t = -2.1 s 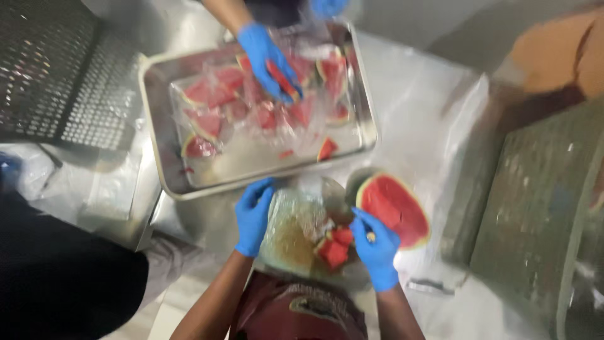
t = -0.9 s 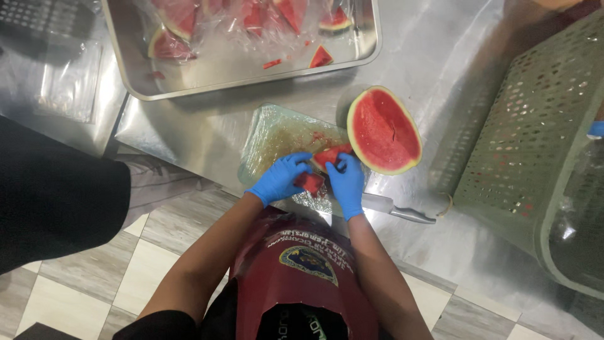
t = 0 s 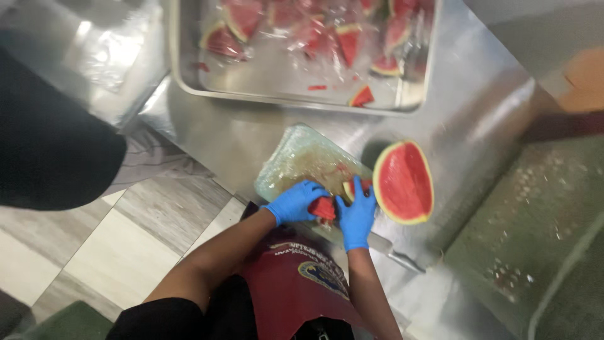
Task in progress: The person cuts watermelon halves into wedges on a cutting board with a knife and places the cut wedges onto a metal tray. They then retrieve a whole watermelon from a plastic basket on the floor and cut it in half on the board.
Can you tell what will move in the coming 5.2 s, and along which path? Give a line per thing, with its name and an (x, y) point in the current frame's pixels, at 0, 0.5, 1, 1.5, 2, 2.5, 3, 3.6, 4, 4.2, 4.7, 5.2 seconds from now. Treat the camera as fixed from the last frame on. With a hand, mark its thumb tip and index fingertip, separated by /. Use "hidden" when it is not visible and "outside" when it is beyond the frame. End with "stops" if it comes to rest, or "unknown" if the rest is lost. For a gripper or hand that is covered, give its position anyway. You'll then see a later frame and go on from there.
steel kitchen knife: (390, 252) (390, 252) (390, 252) (390, 252) (374, 237) (374, 242) (451, 216) (377, 194) (354, 224) (348, 224) (348, 225) (343, 226)
watermelon half: (404, 182) (404, 182) (404, 182) (404, 182) (404, 182) (403, 180) (403, 177) (333, 189) stops
stack of watermelon wedges: (323, 208) (298, 175) (270, 54) (252, 74) (264, 79) (264, 79) (264, 79) (264, 79) (264, 79) (264, 79) (264, 79) hidden
small watermelon wedge: (355, 188) (352, 191) (324, 116) (300, 83) stops
left hand: (316, 217)/(329, 195) (299, 192)/(296, 162) (278, 70)/(264, 45) (260, 74)/(241, 46) (349, 182)/(353, 166) (414, 152)/(409, 130) (405, 154)/(395, 137) (322, 164)/(310, 148) (325, 166)/(314, 149) (325, 168)/(314, 150) (325, 168)/(313, 147) (320, 166)/(314, 144)
right hand: (337, 200)/(356, 178) (340, 201)/(349, 182) (308, 124)/(317, 100) (288, 94)/(286, 83) (420, 249)/(428, 245) (394, 261)/(407, 249) (425, 230)/(434, 220) (362, 225)/(362, 216) (366, 261)/(366, 260) (358, 260)/(361, 258) (357, 260)/(361, 261) (346, 252)/(354, 251)

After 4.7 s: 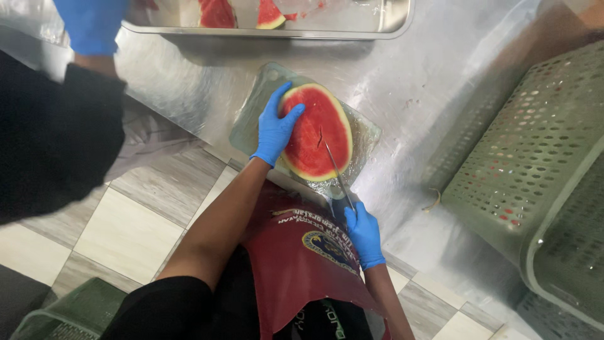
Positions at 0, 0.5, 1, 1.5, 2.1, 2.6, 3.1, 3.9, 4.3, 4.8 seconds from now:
steel kitchen knife: (339, 176) (334, 175) (330, 167) (321, 155) (316, 148) (310, 132) (307, 124) (377, 178) (356, 159) (332, 152)
watermelon half: (314, 132) (313, 132) (312, 130) (309, 126) (310, 125) (306, 118) (299, 96) (306, 113) (313, 118) (314, 121)
left hand: (302, 108)/(288, 85) (297, 106)/(288, 80) (291, 101)/(280, 75) (288, 97)/(275, 71) (279, 93)/(269, 71) (280, 88)/(266, 66) (323, 146)/(298, 93) (257, 111)/(261, 105) (299, 78)/(299, 78) (292, 92)/(294, 93)
right hand: (347, 208)/(353, 210) (336, 201)/(345, 200) (331, 194)/(339, 195) (325, 175)/(328, 177) (316, 164)/(313, 151) (312, 163)/(313, 159) (298, 148)/(296, 147) (380, 210)/(387, 208) (371, 205)/(373, 196) (359, 205)/(365, 199)

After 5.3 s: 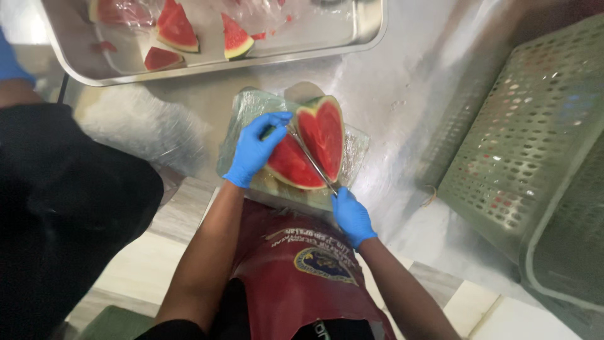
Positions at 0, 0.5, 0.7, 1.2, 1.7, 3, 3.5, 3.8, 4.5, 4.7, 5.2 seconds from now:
steel kitchen knife: (314, 162) (349, 183) (341, 183) (310, 179) (303, 171) (301, 182) (290, 172) (289, 171) (347, 176) (326, 182) (304, 172)
watermelon quarter: hidden (276, 159) (281, 155) (288, 165) (287, 164) (278, 171) (279, 172) (271, 177) (245, 163) stops
left hand: (283, 132)/(283, 130) (247, 183)/(245, 150) (267, 182)/(267, 144) (278, 192)/(281, 157) (275, 193)/(276, 157) (274, 198)/(258, 160) (277, 199)/(261, 162) (273, 197)/(253, 159) (292, 176)/(295, 145) (292, 178)/(281, 150) (297, 183)/(285, 158)
right hand: (332, 195)/(341, 193) (360, 216)/(363, 204) (355, 221)/(360, 215) (334, 218)/(341, 213) (323, 203)/(332, 203) (324, 220)/(333, 220) (310, 202)/(319, 200) (302, 192)/(310, 188) (347, 210)/(350, 209) (335, 213)/(342, 199) (321, 208)/(328, 201)

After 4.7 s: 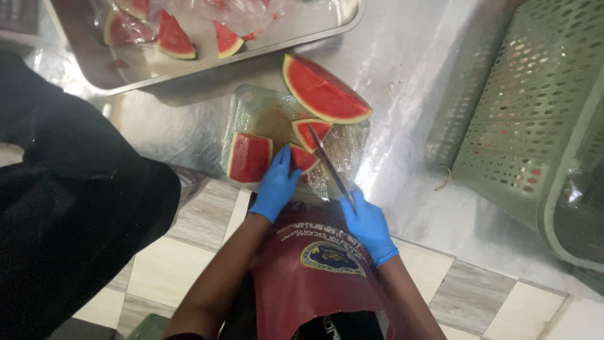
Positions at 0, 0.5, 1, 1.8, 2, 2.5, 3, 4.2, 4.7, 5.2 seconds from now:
steel kitchen knife: (332, 170) (310, 164) (311, 169) (378, 173) (367, 173) (373, 169) (343, 122) (403, 152) (399, 170) (344, 165)
triangular watermelon end piece: (311, 132) (311, 132) (311, 132) (311, 132) (311, 132) (311, 132) (311, 132) (311, 132) (321, 136) (318, 146)
thick watermelon slice: (301, 160) (307, 161) (309, 162) (319, 157) (321, 155) (337, 151) (293, 163) (214, 39) (219, 35) (219, 35)
left hand: (299, 171)/(286, 145) (304, 175)/(289, 151) (306, 178)/(294, 158) (324, 170)/(313, 147) (328, 174)/(306, 138) (330, 171)/(335, 143) (281, 146)/(299, 138) outside (326, 149)/(335, 124) (317, 160)/(306, 129)
right hand: (344, 201)/(350, 186) (331, 198)/(338, 191) (320, 190)/(330, 187) (370, 205)/(369, 206) (362, 206)/(361, 207) (362, 198)/(363, 198) (321, 162)/(336, 159) (365, 182)/(368, 187) (375, 200)/(381, 203) (351, 202)/(355, 193)

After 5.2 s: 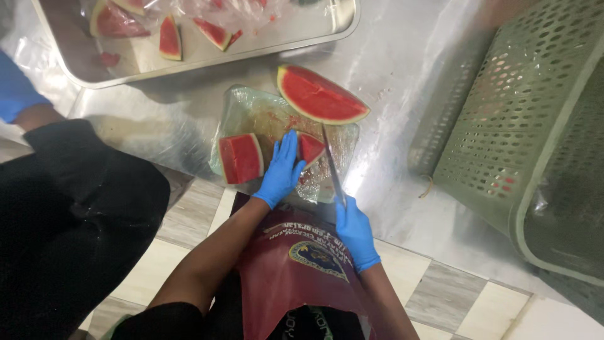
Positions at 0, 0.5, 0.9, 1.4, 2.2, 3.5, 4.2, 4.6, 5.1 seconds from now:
steel kitchen knife: (333, 168) (325, 162) (326, 161) (323, 162) (365, 184) (340, 175) (315, 182) (316, 183) (311, 176)
watermelon quarter: (241, 158) (241, 158) (241, 158) (241, 158) (241, 158) (248, 156) (297, 168) stops
triangular watermelon end piece: (309, 148) (313, 146) (315, 146) (317, 148) (321, 145) (185, 39) stops
left hand: (307, 162)/(297, 131) (313, 158)/(301, 131) (314, 160)/(302, 134) (315, 161)/(303, 135) (332, 155)/(317, 125) (260, 172)/(228, 137) (293, 188)/(283, 152) (295, 189)/(284, 155) (295, 192)/(286, 157)
right hand: (339, 204)/(343, 196) (336, 198)/(340, 192) (337, 198)/(340, 192) (333, 196)/(340, 191) (361, 211)/(359, 212) (344, 208)/(347, 200) (334, 217)/(343, 214) (336, 218)/(345, 216) (328, 205)/(336, 204)

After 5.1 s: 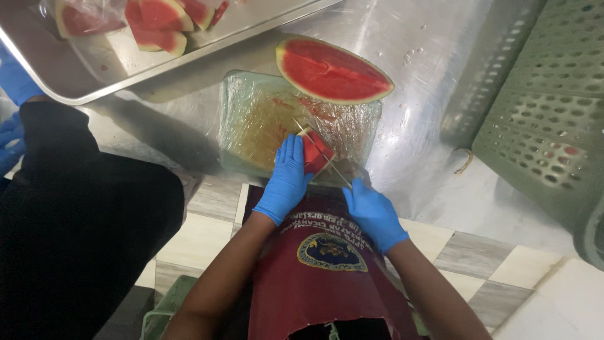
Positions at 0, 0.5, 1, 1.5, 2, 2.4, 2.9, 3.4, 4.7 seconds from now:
steel kitchen knife: (326, 158) (312, 134) (319, 165) (320, 163) (318, 161) (304, 146) (316, 163) stops
watermelon quarter: (313, 151) (311, 156) (306, 153) (307, 154) (307, 156) (303, 161) stops
left hand: (311, 175)/(296, 139) (309, 173)/(294, 135) (307, 176)/(286, 139) (307, 175)/(286, 139) (308, 179)/(288, 142) (307, 181)/(287, 142) (308, 176)/(288, 137) (308, 176)/(284, 140) (303, 177)/(283, 145)
right hand: (346, 189)/(355, 186) (328, 162)/(338, 156) (344, 197)/(356, 192) (345, 195)/(357, 192) (341, 192)/(354, 189) (325, 166)/(335, 160) (343, 197)/(354, 192) stops

